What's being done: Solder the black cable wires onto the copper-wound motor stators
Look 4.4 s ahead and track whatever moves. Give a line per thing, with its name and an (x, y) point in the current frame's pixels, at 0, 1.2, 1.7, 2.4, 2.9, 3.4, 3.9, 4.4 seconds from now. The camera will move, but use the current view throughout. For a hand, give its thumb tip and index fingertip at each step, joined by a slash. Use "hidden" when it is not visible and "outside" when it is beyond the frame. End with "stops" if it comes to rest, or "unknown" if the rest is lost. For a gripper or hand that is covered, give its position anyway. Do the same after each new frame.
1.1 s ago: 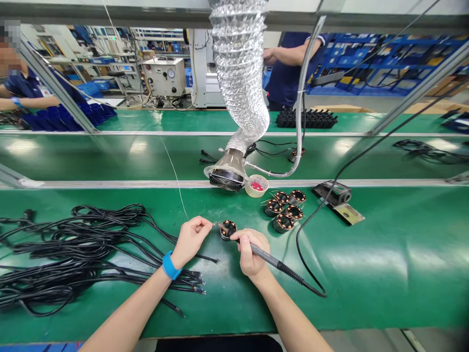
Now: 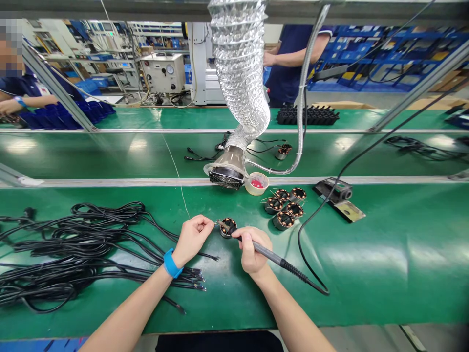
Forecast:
gray soldering iron: (262, 249) (263, 248) (251, 242) (224, 228) (225, 229) (260, 231) (262, 237) (264, 234)
right hand: (245, 233)/(233, 238) (249, 232)/(235, 236) (238, 226)/(229, 223) (220, 226)/(211, 212) (220, 228)/(211, 217) (249, 221)/(240, 219) (249, 225)/(236, 231) (255, 222)/(240, 228)

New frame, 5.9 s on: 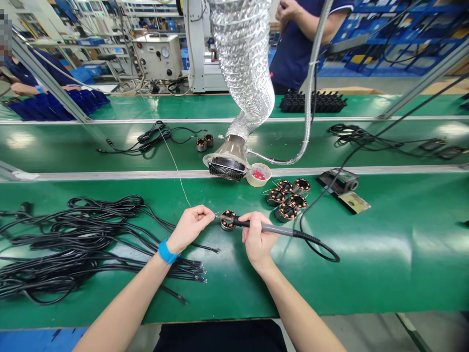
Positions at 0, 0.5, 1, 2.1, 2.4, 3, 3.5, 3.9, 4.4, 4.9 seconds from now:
gray soldering iron: (265, 227) (268, 228) (268, 228) (230, 222) (225, 225) (225, 227) (264, 231) (263, 237) (236, 226) (230, 224)
right hand: (253, 213)/(239, 220) (260, 212)/(243, 220) (260, 213)/(244, 219) (224, 217)/(217, 203) (221, 221)/(210, 209) (222, 224)/(212, 211) (250, 218)/(240, 221) (252, 223)/(238, 228) (227, 218)/(222, 211) (228, 220)/(218, 208)

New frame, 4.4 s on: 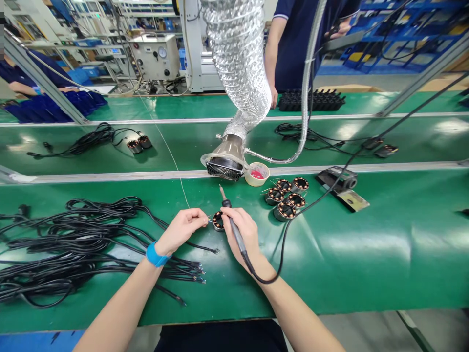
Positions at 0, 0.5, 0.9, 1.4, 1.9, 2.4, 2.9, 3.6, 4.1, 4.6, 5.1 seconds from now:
gray soldering iron: (234, 226) (228, 224) (253, 231) (253, 239) (251, 238) (256, 238) (257, 238) (260, 240) (260, 240) (260, 240) (230, 222)
thin silver solder wire: (177, 168) (177, 169) (175, 169) (174, 169) (173, 169) (173, 169) (173, 170) (170, 165) (169, 165) (167, 165) (163, 165)
right hand: (225, 218)/(220, 211) (226, 220)/(217, 208) (237, 221)/(232, 218) (237, 228)/(230, 230) (236, 228)/(229, 229) (240, 228)/(233, 228) (241, 228)/(234, 228) (245, 229)/(237, 228) (245, 228)/(237, 228) (244, 228)/(237, 228) (225, 220)/(220, 208)

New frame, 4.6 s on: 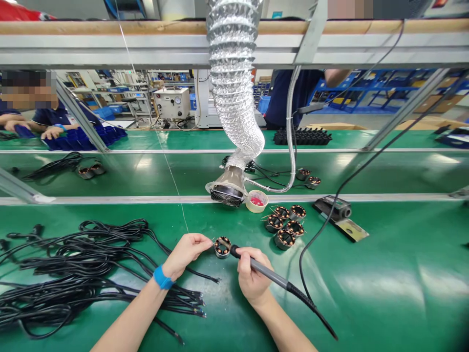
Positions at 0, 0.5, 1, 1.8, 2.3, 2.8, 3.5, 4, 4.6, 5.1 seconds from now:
gray soldering iron: (259, 266) (231, 247) (231, 244) (231, 245) (232, 246) (230, 246) (226, 249) (222, 254) (247, 251) (292, 254)
copper-wound motor stator: (222, 247) (220, 247) (221, 248) (222, 250) (221, 252) (221, 253) (221, 253) (214, 241) (207, 228) (198, 202)
black power cable: (160, 244) (162, 245) (161, 244) (162, 244) (162, 245) (162, 245) (161, 245) (161, 244) (188, 250) (183, 236)
thin silver solder wire: (177, 191) (173, 190) (173, 191) (174, 192) (173, 192) (172, 193) (173, 195) (181, 192) (177, 194) (152, 183)
left hand: (216, 242)/(212, 248) (215, 244)/(210, 247) (215, 245)/(209, 251) (217, 248)/(211, 253) (213, 244)/(208, 252) (215, 240)/(213, 244) (213, 240)/(209, 247) (215, 248)/(210, 260) (205, 218)/(203, 226) (183, 206)/(188, 215)
right hand: (244, 253)/(238, 253) (226, 245)/(222, 233) (222, 244)/(221, 230) (223, 246)/(221, 231) (222, 246)/(221, 232) (221, 247)/(219, 233) (216, 253)/(215, 236) (218, 256)/(210, 243) (241, 246)/(237, 232) (288, 250)/(281, 236)

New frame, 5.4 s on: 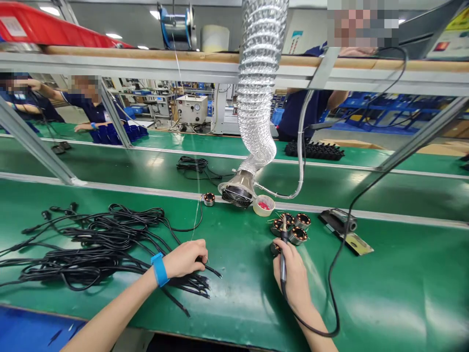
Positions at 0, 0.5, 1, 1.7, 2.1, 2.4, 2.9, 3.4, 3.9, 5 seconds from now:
gray soldering iron: (284, 255) (237, 239) stops
copper-wound motor stator: (276, 248) (228, 240) (230, 240) (227, 240) (229, 240) (227, 239) (228, 240) (231, 242) (227, 241) (229, 239)
thin silver solder wire: (199, 200) (181, 188) (190, 187) (193, 188) (196, 190) (196, 189) (203, 194) (217, 191) (185, 196) (203, 200)
left hand: (207, 269)/(207, 266) (217, 227)/(213, 238) (218, 230)/(221, 237) (220, 239)/(219, 246) (226, 235)/(224, 245) (223, 245)/(221, 250) (223, 247)/(221, 255) (224, 243)/(225, 245) (222, 232)/(220, 238) (215, 274)/(214, 271)
right hand: (279, 256)/(274, 242) (237, 248)/(226, 227) (231, 245)/(231, 232) (226, 246)/(229, 233) stops

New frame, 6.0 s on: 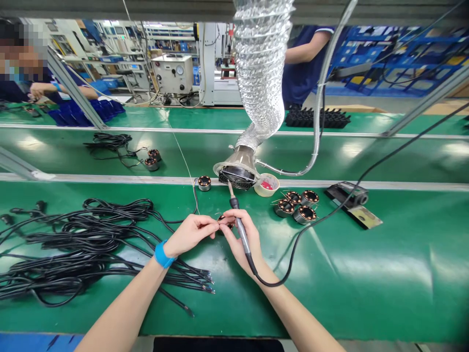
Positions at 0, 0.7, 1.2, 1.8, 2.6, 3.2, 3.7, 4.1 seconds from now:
gray soldering iron: (240, 225) (239, 229) (232, 228) (238, 222) (240, 225) (256, 231) stops
copper-wound motor stator: (227, 222) (226, 223) (220, 222) (218, 219) (220, 221) (225, 223) stops
thin silver solder wire: (190, 174) (189, 175) (184, 159) (187, 158) (187, 167) (183, 170) stops
left hand: (220, 226)/(216, 239) (218, 232)/(219, 234) (219, 238)/(222, 238) (221, 229)/(220, 229) (217, 218)/(213, 222) (215, 213)/(210, 219) stops
right hand: (225, 224)/(226, 215) (219, 230)/(224, 218) (216, 230)/(218, 221) (219, 228)/(225, 217) (227, 221)/(227, 216) (243, 222)/(235, 220) stops

